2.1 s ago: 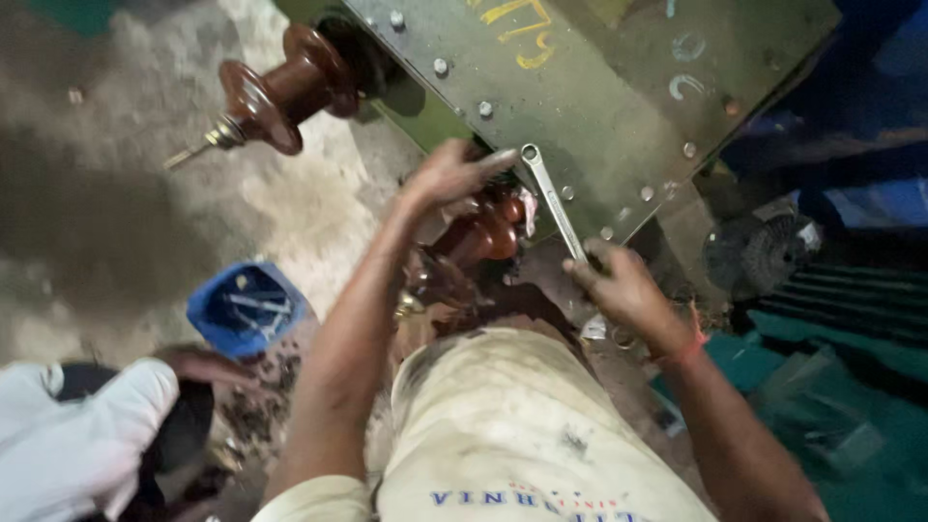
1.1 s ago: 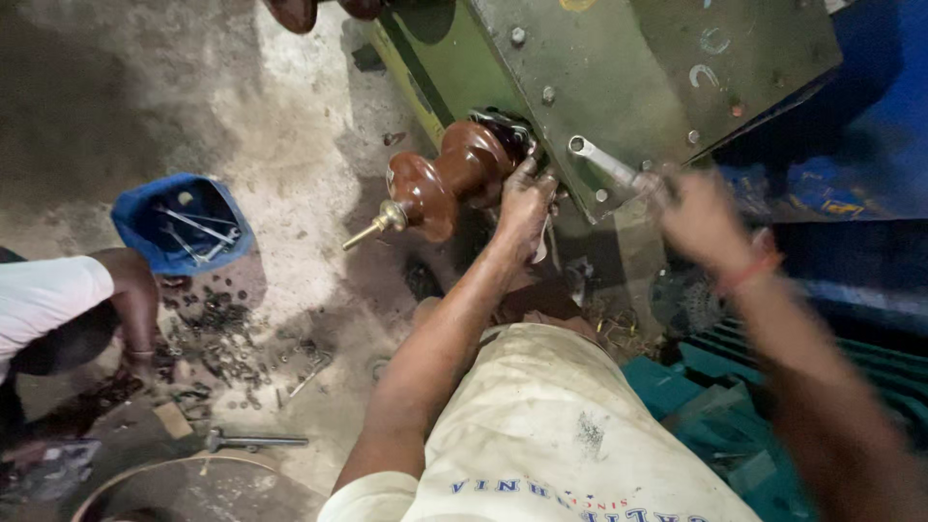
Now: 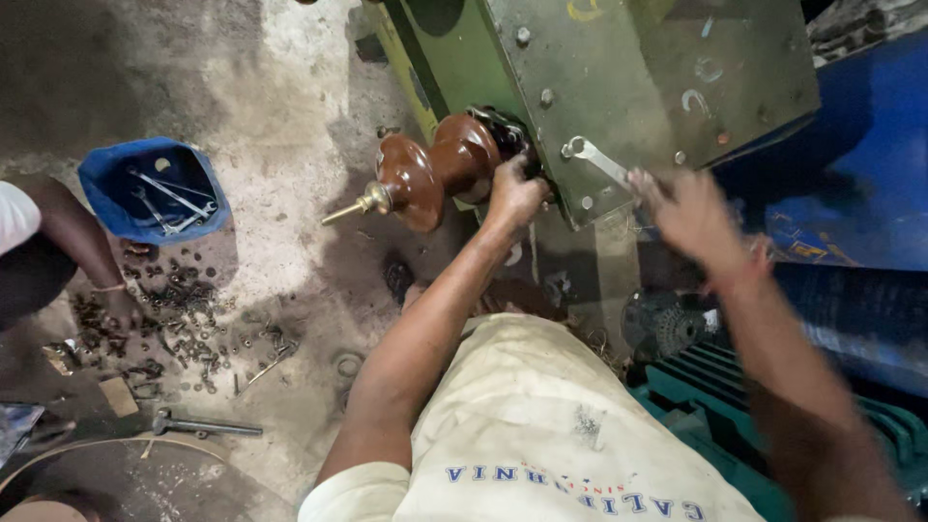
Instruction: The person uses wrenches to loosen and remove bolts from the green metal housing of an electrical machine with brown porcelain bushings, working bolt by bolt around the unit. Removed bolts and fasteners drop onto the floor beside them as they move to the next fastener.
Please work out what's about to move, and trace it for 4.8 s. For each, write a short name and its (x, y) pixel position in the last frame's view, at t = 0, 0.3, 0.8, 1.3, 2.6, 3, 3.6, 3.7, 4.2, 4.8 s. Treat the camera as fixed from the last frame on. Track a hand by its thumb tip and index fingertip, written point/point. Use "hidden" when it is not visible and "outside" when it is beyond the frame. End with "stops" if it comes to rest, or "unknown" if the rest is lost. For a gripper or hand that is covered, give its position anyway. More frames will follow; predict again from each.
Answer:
long silver ring wrench: (667, 200) (672, 142) (684, 137) (584, 230) hidden (631, 64) (584, 248) (564, 244) (492, 101) (636, 85)
small open-end wrench: (525, 218) (525, 216) (524, 205) (535, 217) (520, 210) (509, 216) (520, 211) (524, 210) (506, 203) (497, 198)
left hand: (545, 185)/(554, 161) (544, 186)/(552, 158) (539, 176)/(547, 152) (545, 184)/(550, 158) (530, 187)/(535, 170) (520, 181)/(526, 168) (538, 171)/(544, 165) (541, 177)/(547, 168) (518, 177)/(527, 167) (512, 186)/(518, 169)
right hand: (626, 183)/(630, 191) (623, 155)/(637, 140) (642, 146)/(654, 143) (580, 249)/(586, 245) unknown

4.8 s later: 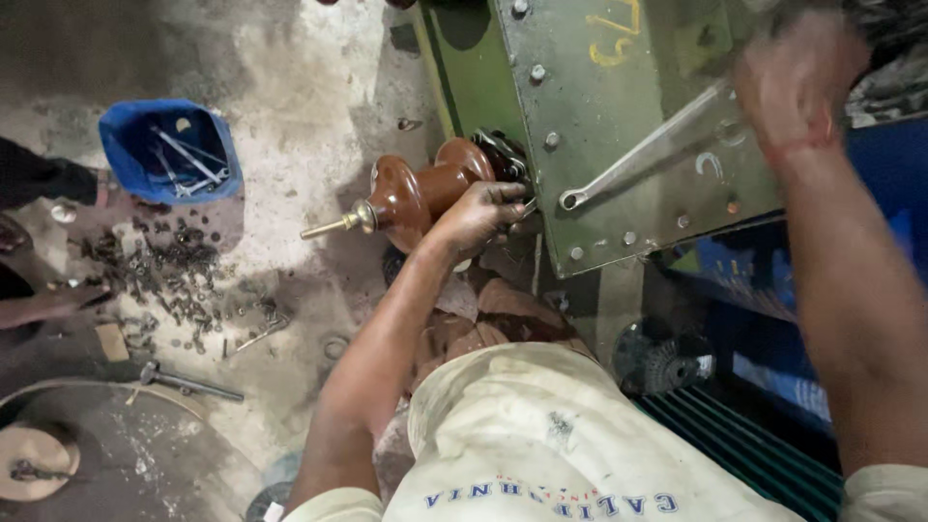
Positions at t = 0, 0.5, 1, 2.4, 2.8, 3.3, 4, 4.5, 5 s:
long silver ring wrench: (676, 122) (682, 186) (552, 295) (654, 176) (631, 274) (526, 282) (696, 179) (670, 223) (666, 206)
small open-end wrench: (505, 220) (510, 223) (538, 220) (481, 217) (502, 225) (523, 248) (515, 228) (502, 235) (503, 227)
left hand: (523, 211)/(532, 192) (527, 214)/(514, 224) (554, 214)/(543, 222) (504, 215)/(487, 218) (516, 227)/(509, 232) (549, 225)/(554, 227) (536, 224)/(547, 210) (523, 229)/(533, 199) (525, 206)/(536, 196)
right hand: (764, 54)/(775, 67) (713, 150)/(734, 166) (502, 356)/(511, 348) (671, 185)/(703, 176) (640, 291)/(652, 329) (541, 266)/(522, 269) (615, 198)/(631, 184) (608, 212)/(605, 205) (602, 198)/(603, 192)

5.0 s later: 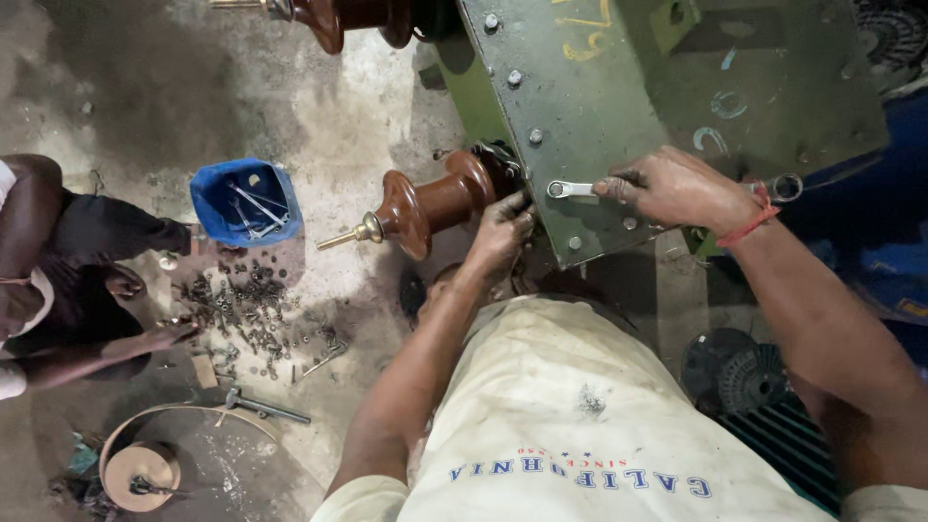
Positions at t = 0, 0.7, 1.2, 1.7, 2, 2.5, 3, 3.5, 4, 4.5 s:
long silver ring wrench: (670, 190) (672, 187) (667, 210) (522, 287) (495, 148) (492, 146) (621, 228) (682, 139) (680, 192) (671, 271)
small open-end wrench: (519, 232) (517, 229) (507, 245) (551, 296) (566, 272) (557, 260) (530, 243) (512, 237) (517, 240) (533, 255)
left hand: (538, 210)/(548, 199) (531, 203)/(543, 191) (525, 238)/(519, 257) (565, 266)/(564, 288) (574, 270)/(579, 284) (558, 243)/(567, 244) (552, 219)/(563, 207) (543, 211)/(557, 202) (538, 223)/(543, 233) (542, 248)/(533, 272)
right hand: (600, 189)/(606, 186) (601, 192)/(607, 182) (709, 210)/(739, 237) (480, 311)/(472, 333) (434, 78)/(420, 84) (524, 121)/(497, 126) (586, 206)/(589, 215) (623, 169)/(646, 170) (666, 196)/(679, 186) (662, 273)/(660, 296)

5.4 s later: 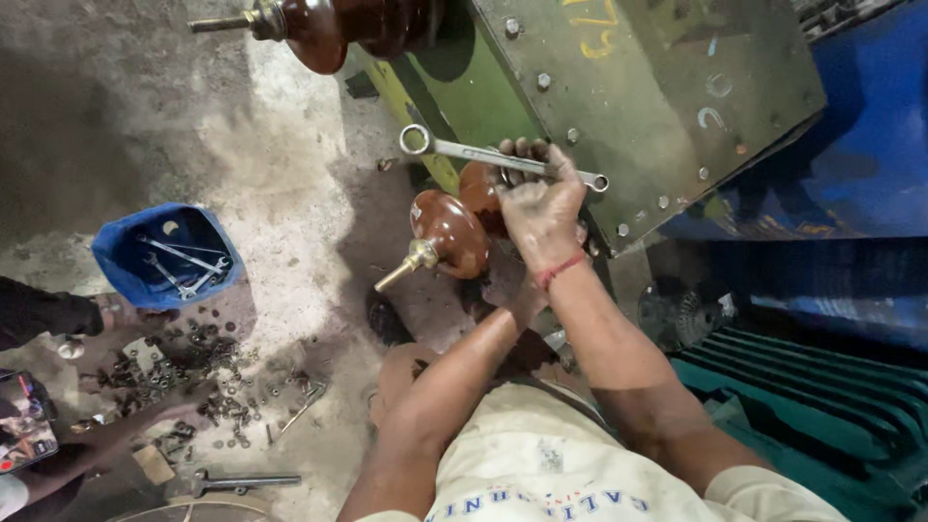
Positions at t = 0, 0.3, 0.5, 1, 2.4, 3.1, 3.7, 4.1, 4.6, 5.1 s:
long silver ring wrench: (508, 161) (568, 211) (696, 213) (686, 151) (510, 195) (684, 227) (686, 163) (666, 161) (577, 293) (511, 167)
small open-end wrench: (557, 257) (561, 260) (552, 248) (529, 243) (580, 267) (546, 240) (529, 215) (523, 228) (573, 262) (574, 247)
left hand: (573, 242)/(577, 249) (569, 227)/(573, 227) (566, 216)/(570, 213) (552, 214)/(555, 207) (589, 260)/(598, 266) (556, 189)/(561, 187) (543, 185)/(547, 172) (538, 219)/(534, 236) (578, 267)/(584, 277) (569, 253)/(578, 250)
right hand: (549, 143)/(537, 146) (580, 177)/(562, 174) (635, 195)/(637, 210) (615, 174)/(618, 166) (438, 170)/(445, 193) (644, 176)/(625, 187) (595, 172)/(600, 162) (700, 158)/(723, 174) (539, 337)/(558, 362) (444, 125)/(443, 139)

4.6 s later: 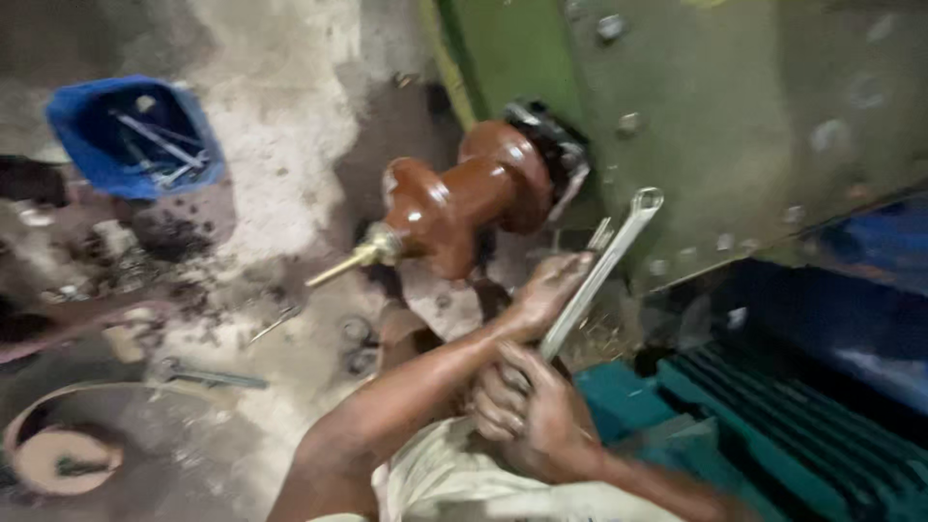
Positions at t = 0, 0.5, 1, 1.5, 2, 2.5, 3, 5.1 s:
long silver ring wrench: (577, 306) (535, 136) (568, 209) (797, 128) (756, 161) (736, 196) (546, 269) hidden
small open-end wrench: (586, 257) (591, 242) (570, 214) (549, 186) (536, 201) (546, 230) (579, 287) (526, 219)
left hand: (589, 265)/(594, 277) (583, 249)/(595, 247) (595, 199)/(609, 179) (575, 173)/(593, 148) (563, 180)/(565, 173) (552, 221)/(536, 250) (579, 277)/(585, 283) (545, 201)/(534, 214)
right hand: (519, 346)/(532, 381) (456, 52)/(450, 75) (608, 182)/(580, 160) (693, 160)/(702, 148) (722, 163)/(730, 164) (785, 208)/(813, 235) (506, 309)/(470, 328) unknown

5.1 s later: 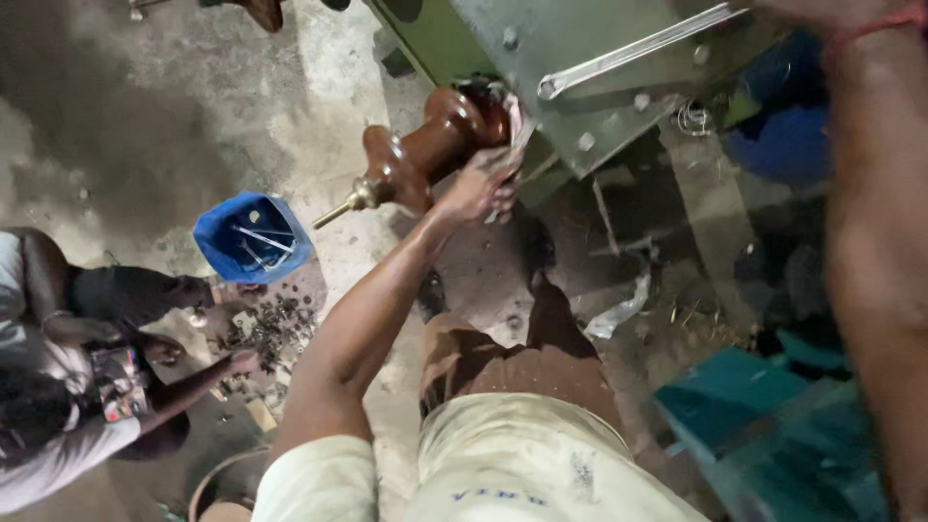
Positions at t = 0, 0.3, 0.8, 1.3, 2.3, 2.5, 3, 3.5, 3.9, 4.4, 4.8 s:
long silver ring wrench: hidden (594, 192) (512, 191) (709, 31) (688, 77) (584, 206) (472, 104) (490, 146) (672, 112) outside (699, 37)
small open-end wrench: (510, 177) (530, 173) (535, 181) (539, 189) (525, 180) (548, 188) (554, 176) (541, 181) (530, 186) stops
left hand: (520, 155)/(517, 171) (543, 154)/(544, 168) (555, 151)/(563, 155) (549, 142)/(559, 140) (540, 155)/(529, 183) (561, 167)/(559, 189) (556, 148)/(560, 159) (542, 142)/(553, 143) stops

